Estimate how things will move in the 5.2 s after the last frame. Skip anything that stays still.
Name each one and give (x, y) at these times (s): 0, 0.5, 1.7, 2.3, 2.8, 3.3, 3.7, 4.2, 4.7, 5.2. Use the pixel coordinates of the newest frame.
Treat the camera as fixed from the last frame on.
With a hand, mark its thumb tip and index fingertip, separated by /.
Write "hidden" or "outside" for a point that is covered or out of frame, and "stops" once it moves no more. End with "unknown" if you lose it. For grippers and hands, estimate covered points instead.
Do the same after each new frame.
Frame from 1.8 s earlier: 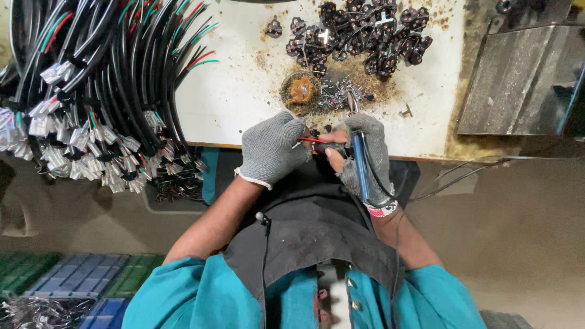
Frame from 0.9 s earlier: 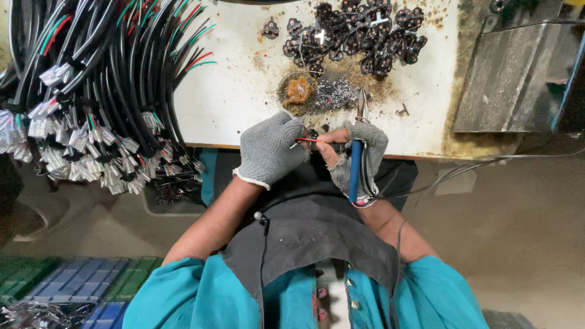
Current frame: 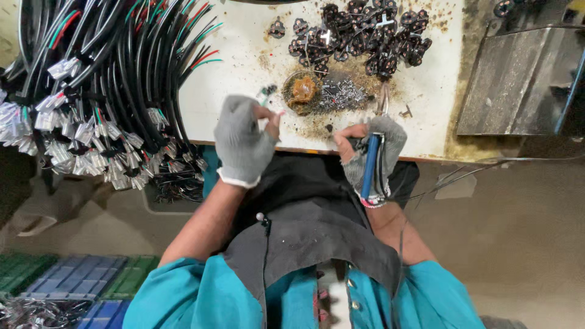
blue-handled soldering iron: (375, 143) (364, 141) (359, 158) (342, 151) (338, 154) (335, 155) (349, 175) stops
black three-wire cable with round connector: (264, 108) (270, 88) (305, 156) (300, 144) (301, 142) stops
left hand: (280, 115)/(267, 119) (284, 97)/(274, 93) (316, 165)/(309, 164) (301, 147)/(297, 141) (301, 144)/(297, 140) (301, 144)/(298, 135) (302, 143)/(296, 139) stops
right hand: (337, 137)/(374, 123) (332, 133)/(355, 123) (318, 151)/(332, 138) (315, 148)/(320, 130) (313, 149)/(319, 133) (310, 147)/(316, 133) (327, 177)/(334, 157) (330, 171)/(332, 155) (335, 166)/(333, 152) (336, 168)/(335, 153)

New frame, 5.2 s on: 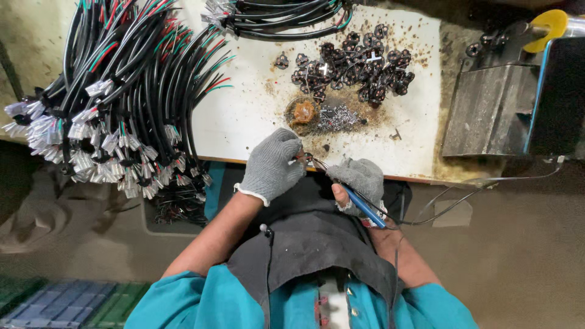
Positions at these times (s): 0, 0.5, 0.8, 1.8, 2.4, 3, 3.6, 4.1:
blue-handled soldering iron: (346, 191) (346, 190) (340, 197) (342, 192) (338, 195) (345, 192) (343, 194) (397, 146)
right hand: (331, 184)/(331, 171) (329, 185)/(329, 171) (324, 187)/(322, 179) (328, 183)/(328, 171) (324, 187)/(321, 178) (332, 184)/(330, 171) (328, 186)/(328, 173) (377, 130)/(398, 118)

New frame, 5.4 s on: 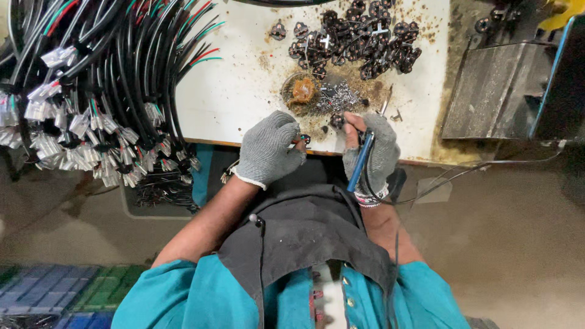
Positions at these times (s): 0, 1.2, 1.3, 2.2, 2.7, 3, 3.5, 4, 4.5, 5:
blue-handled soldering iron: (368, 141) (376, 129) (368, 124) (376, 163) (350, 167) (356, 149) (361, 151) (344, 147) (343, 147) (369, 168)
black three-wire cable: hidden hidden hidden hidden hidden hidden hidden hidden (173, 99) (293, 169)
small round black contact plate: (337, 121) (343, 120) (338, 120) (333, 144) (313, 155) (315, 150) (317, 143) (311, 134) stops
left hand: (302, 144)/(293, 142) (322, 93)/(315, 39) (333, 135)/(333, 117) (316, 153)/(312, 123) (318, 164)/(308, 154) (306, 169)/(311, 156) (314, 153)/(310, 139) (183, 118)/(165, 117) (180, 113)/(165, 105) (274, 187)/(272, 176)
right hand: (348, 126)/(364, 120) (343, 116)/(377, 102) (337, 110)/(367, 95) (345, 148)/(348, 145) (324, 159)/(342, 158) (320, 154)/(341, 142) (331, 136)/(338, 134) (311, 138)/(327, 134) (310, 137)/(327, 132) (327, 167)/(330, 161)

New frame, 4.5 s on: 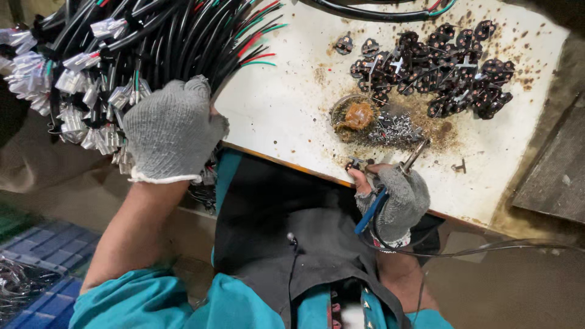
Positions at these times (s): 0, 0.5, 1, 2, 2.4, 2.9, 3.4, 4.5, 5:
blue-handled soldering iron: (388, 189) (419, 226) (395, 220) (399, 222) (396, 221) (393, 196) (377, 194) (378, 231) (375, 232)
black three-wire cable: (213, 99) (325, 202) (328, 205) (325, 203) (320, 204) (302, 127) (299, 142) (326, 173) (329, 174)
left hand: (216, 114)/(203, 104) (298, 215)/(299, 203) (341, 215)/(341, 189) (337, 215)/(338, 205) (337, 213)/(332, 206) (326, 132)/(315, 130) (325, 143)/(316, 143) (333, 185)/(339, 168) (337, 186)/(338, 167)
right hand: (352, 169)/(372, 168) (366, 211)/(370, 205) (351, 208)/(350, 206) (350, 212)/(362, 210) (351, 212)/(359, 209) (358, 173)/(373, 175) (346, 175)/(360, 171) (357, 222)/(360, 212) (354, 222)/(359, 218)

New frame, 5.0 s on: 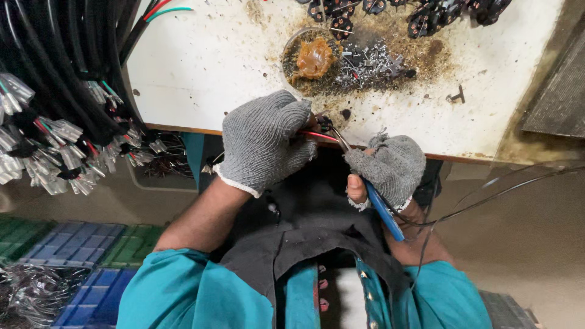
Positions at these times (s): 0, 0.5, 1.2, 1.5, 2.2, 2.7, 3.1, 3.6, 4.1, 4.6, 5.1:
blue-handled soldering iron: (367, 184) (358, 186) (372, 184) (370, 182) (361, 184) (398, 150) (376, 142) (391, 147) (393, 160) stops
black three-wire cable: (300, 133) (302, 130) (302, 129) (301, 129) (304, 129) (305, 128) (305, 129) (308, 131) (302, 153) (306, 157) (308, 156)
small round black contact plate: (324, 123) (325, 123) (326, 122) (326, 121) (326, 121) (326, 120) (324, 119) (326, 121) (313, 118) (318, 122) (321, 121)
left hand: (312, 145)/(308, 123) (313, 145)/(305, 126) (314, 139)/(303, 124) (314, 140)/(305, 125) (315, 144)/(307, 122) (316, 145)/(309, 121) (317, 143)/(310, 121) (316, 143)/(312, 122) (315, 163)/(314, 151) (319, 170)/(318, 157) (322, 170)/(318, 159)
right hand: (342, 178)/(347, 173) (343, 175)/(340, 166) (345, 179)/(345, 174) (345, 174)/(348, 172) (346, 172)/(344, 163) (352, 152)/(370, 126) (343, 135)/(361, 118) (337, 142)/(371, 132) (341, 153)/(384, 137) (342, 158)/(388, 138) (342, 161)/(392, 139)

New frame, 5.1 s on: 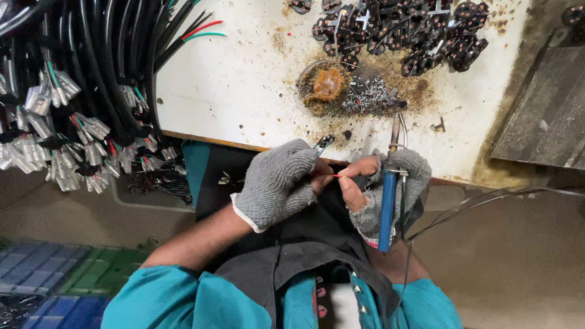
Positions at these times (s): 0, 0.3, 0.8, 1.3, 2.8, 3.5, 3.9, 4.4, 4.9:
blue-handled soldering iron: (389, 180) (387, 180) (406, 161) (402, 161) (385, 184) (374, 181) (365, 164) (358, 166) (357, 165)
black three-wire cable: (312, 171) (309, 177) (272, 95) (278, 92) (309, 176) (314, 177) (314, 145) stops
small round black contact plate: (325, 141) (321, 140) (285, 58) (289, 55) (338, 164) (337, 161) (325, 137) stops
left hand: (324, 184)/(321, 174) (330, 188)/(320, 180) (299, 104)/(287, 100) (301, 100)/(293, 96) (326, 201)/(319, 194) (331, 199)/(321, 187) (313, 161)/(311, 146) (314, 157)/(313, 139) (316, 151)/(315, 137)
right hand: (342, 177)/(386, 160) (339, 180)/(374, 160) (363, 139)/(385, 140) (360, 144)/(369, 142) (339, 169)/(348, 153) (348, 168)/(346, 157) (334, 149)/(347, 154) (334, 153)/(341, 148) (334, 154)/(342, 149)

